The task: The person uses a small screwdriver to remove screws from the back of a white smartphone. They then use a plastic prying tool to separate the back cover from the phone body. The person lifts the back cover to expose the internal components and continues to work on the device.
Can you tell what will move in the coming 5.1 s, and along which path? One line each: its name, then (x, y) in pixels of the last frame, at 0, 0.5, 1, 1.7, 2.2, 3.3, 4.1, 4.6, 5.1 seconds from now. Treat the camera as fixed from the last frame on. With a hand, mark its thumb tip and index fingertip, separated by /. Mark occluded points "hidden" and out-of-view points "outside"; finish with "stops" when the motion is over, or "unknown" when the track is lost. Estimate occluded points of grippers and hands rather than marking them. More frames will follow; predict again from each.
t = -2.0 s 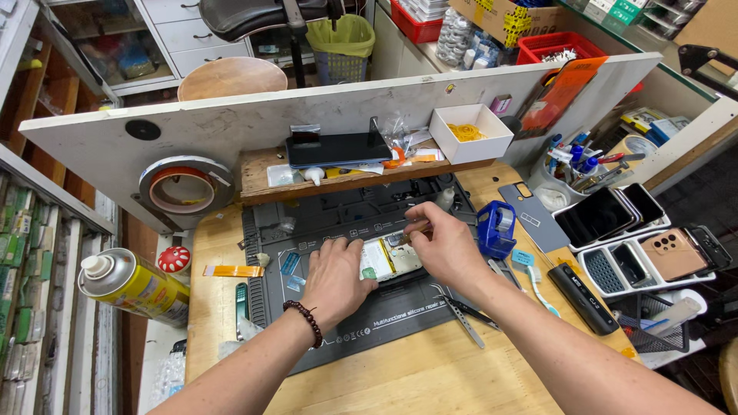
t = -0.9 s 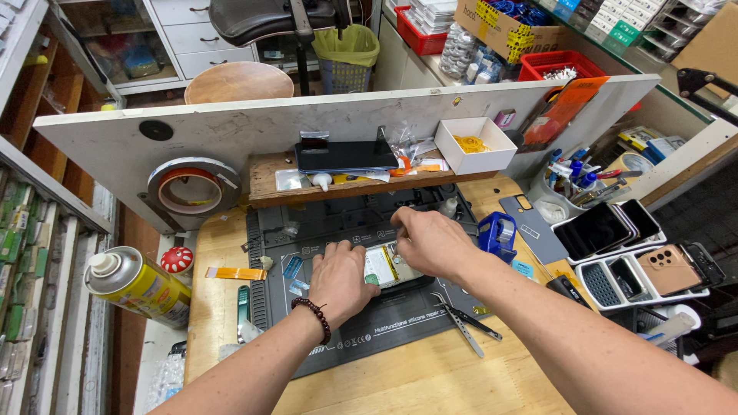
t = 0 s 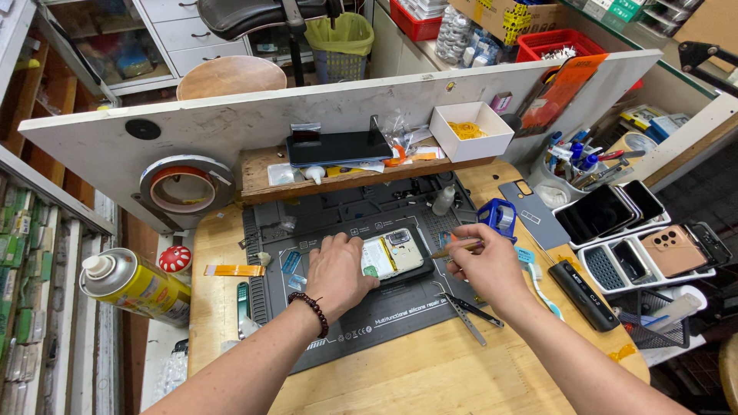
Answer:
small gold screwdriver: (454, 249) (452, 255) (474, 250) (475, 240) (478, 239) (463, 243) (462, 246) (464, 243) (462, 238)
left hand: (376, 286)/(360, 252) (379, 294)/(362, 257) (367, 313)/(358, 236) (349, 225)/(353, 220) (364, 228)/(368, 224) (350, 225)/(353, 223) (343, 227)/(341, 218) (348, 221)/(344, 218) (350, 218)/(346, 216)
right hand: (453, 248)/(454, 235) (451, 251)/(455, 241) (474, 249)/(479, 239) (473, 235)/(477, 229) (480, 234)/(482, 230) (466, 240)/(464, 234) (466, 242)/(465, 237) (470, 239)/(467, 234) (468, 235)/(467, 230)

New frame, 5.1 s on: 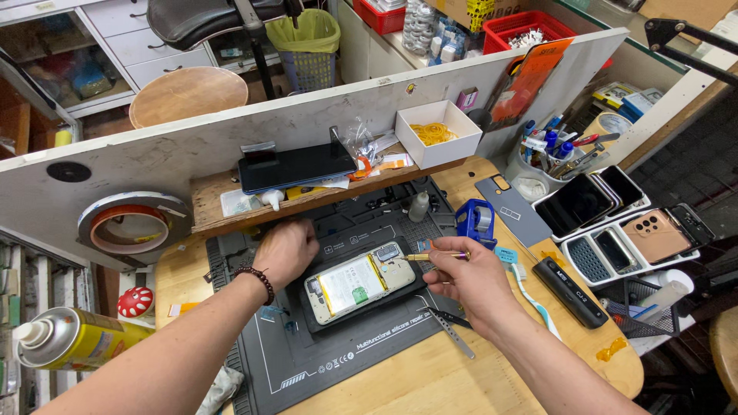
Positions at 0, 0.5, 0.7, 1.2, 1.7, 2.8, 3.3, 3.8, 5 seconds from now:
small gold screwdriver: (429, 256) (392, 265) (365, 264) (350, 260) (340, 263) (320, 252) (311, 248) hidden hidden
left hand: (312, 241)/(309, 240) (285, 266)/(284, 253) (276, 278)/(275, 262) (266, 277)/(272, 258) (279, 281)/(285, 264) (283, 273)/(285, 261) (313, 298)/(295, 272) stops
right hand: (434, 253)/(434, 247) (392, 262)/(392, 252) (365, 263)/(368, 250) (349, 259)/(352, 245) (338, 261)/(342, 245) (318, 255)/(315, 237) (314, 251)/(308, 240) (286, 266)/(288, 246) (282, 263)/(282, 244)

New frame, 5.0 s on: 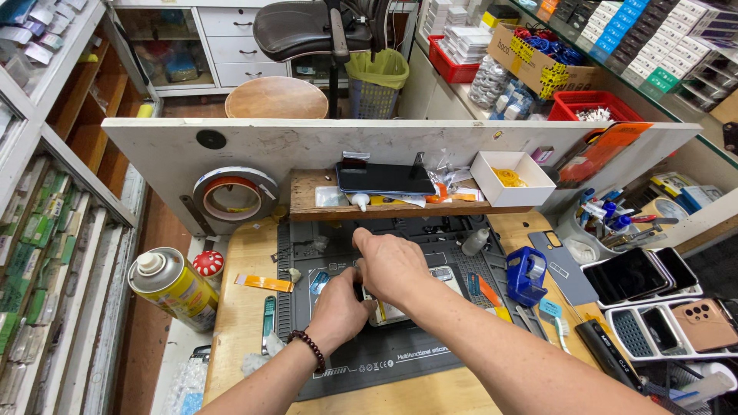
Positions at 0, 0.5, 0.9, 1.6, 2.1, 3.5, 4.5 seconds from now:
small gold screwdriver: hidden hidden (454, 285) (470, 294) (472, 299) (470, 304) (437, 287)
left hand: (374, 306)/(364, 279) (375, 306)/(362, 280) (369, 283)/(356, 265) (389, 259)/(388, 260) (393, 262)/(391, 259) (393, 260)/(389, 258) (383, 284)/(381, 280)
right hand: (363, 265)/(366, 247) (364, 263)/(365, 244) (457, 273)/(457, 267) (474, 284)/(471, 281) (478, 290)/(474, 285) (477, 293)/(473, 289) (441, 277)/(442, 266)

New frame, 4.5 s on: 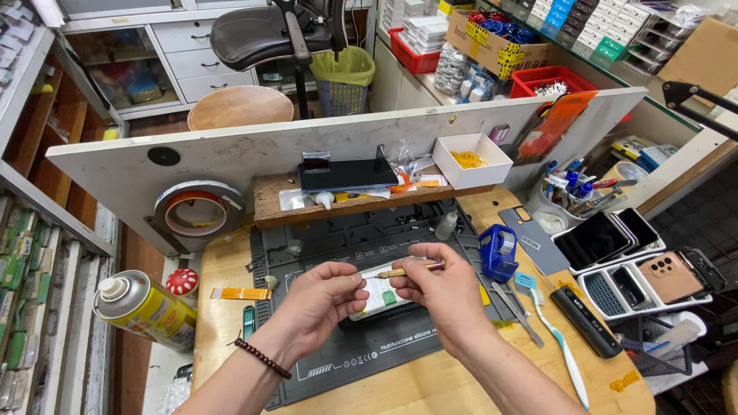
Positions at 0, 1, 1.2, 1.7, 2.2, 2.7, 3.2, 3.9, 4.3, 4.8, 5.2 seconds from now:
small gold screwdriver: (406, 271) (382, 256) (374, 261) (362, 269) (354, 267) hidden hidden hidden hidden hidden (395, 270)
left hand: (355, 275)/(353, 272) (348, 312)/(328, 260) (358, 319)/(338, 259) (359, 318)/(342, 271) (359, 319)/(344, 271) (358, 320)/(345, 276) (357, 320)/(344, 276) (359, 320)/(345, 276) (358, 319)/(344, 276) (358, 320)/(342, 280) (362, 305)/(343, 254)
right hand: (408, 260)/(410, 250) (379, 258)/(375, 243) (371, 263)/(366, 248) (359, 270)/(353, 256) (353, 269)/(343, 256) (342, 273)/(345, 258) (344, 273)/(343, 255) (337, 269)/(341, 255) (340, 267)/(346, 252) (338, 273)/(337, 250) (394, 265)/(400, 252)

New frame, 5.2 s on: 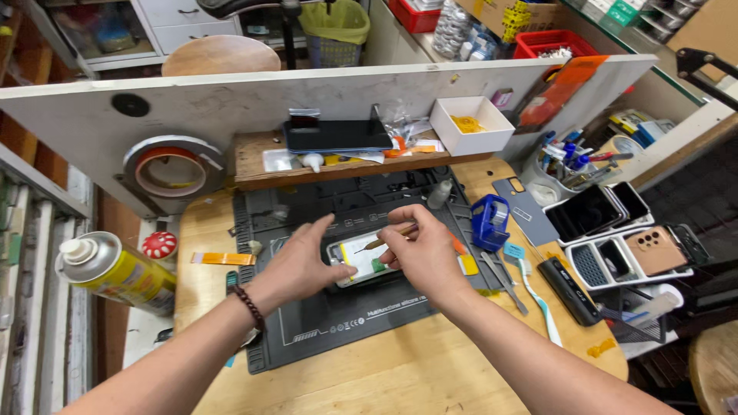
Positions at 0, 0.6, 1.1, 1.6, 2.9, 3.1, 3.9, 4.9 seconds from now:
small gold screwdriver: (387, 239) (445, 245) (450, 250) (443, 250) (438, 254) (429, 254) (398, 262) (393, 258)
left hand: (352, 273)/(334, 222) (354, 225)/(367, 217) (356, 222)/(355, 224) (355, 220)/(360, 218) (348, 229)/(342, 217) (340, 254)/(333, 244) (342, 262)/(343, 254) (342, 269)/(346, 262)
right hand: (387, 233)/(393, 220) (444, 238)/(443, 230) (452, 242)/(450, 236) (446, 242)/(444, 236) (440, 247)/(441, 238) (429, 247)/(431, 237) (398, 254)/(400, 242) (393, 251)/(392, 236)

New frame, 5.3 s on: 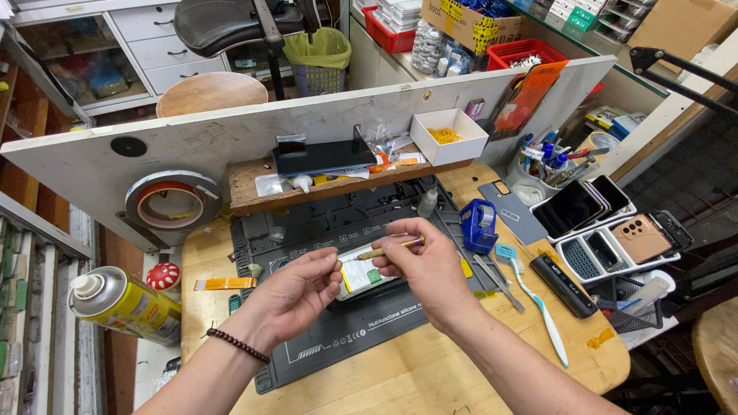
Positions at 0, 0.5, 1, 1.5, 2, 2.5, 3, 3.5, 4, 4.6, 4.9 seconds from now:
small gold screwdriver: (385, 250) (379, 244) (377, 246) (374, 247) (373, 239) (371, 244) (369, 250) (382, 260) hidden hidden hidden
left hand: (329, 255)/(334, 251) (324, 251)/(333, 246) (325, 256)/(332, 248) (326, 258)/(331, 253) (322, 249)/(327, 245) (324, 251)/(328, 249) (328, 260)/(331, 256) (322, 244)/(325, 242) (324, 226)/(323, 226) (329, 226)/(320, 228) (336, 238)/(337, 237)
right hand: (385, 242)/(386, 231) (379, 235)/(381, 223) (379, 237)/(382, 226) (376, 241)/(374, 229) (374, 232)/(375, 221) (370, 237)/(370, 226) (363, 248)/(366, 237) (379, 219)/(376, 215) (336, 238)/(336, 234) (336, 238)/(339, 239) (344, 245)/(345, 244)

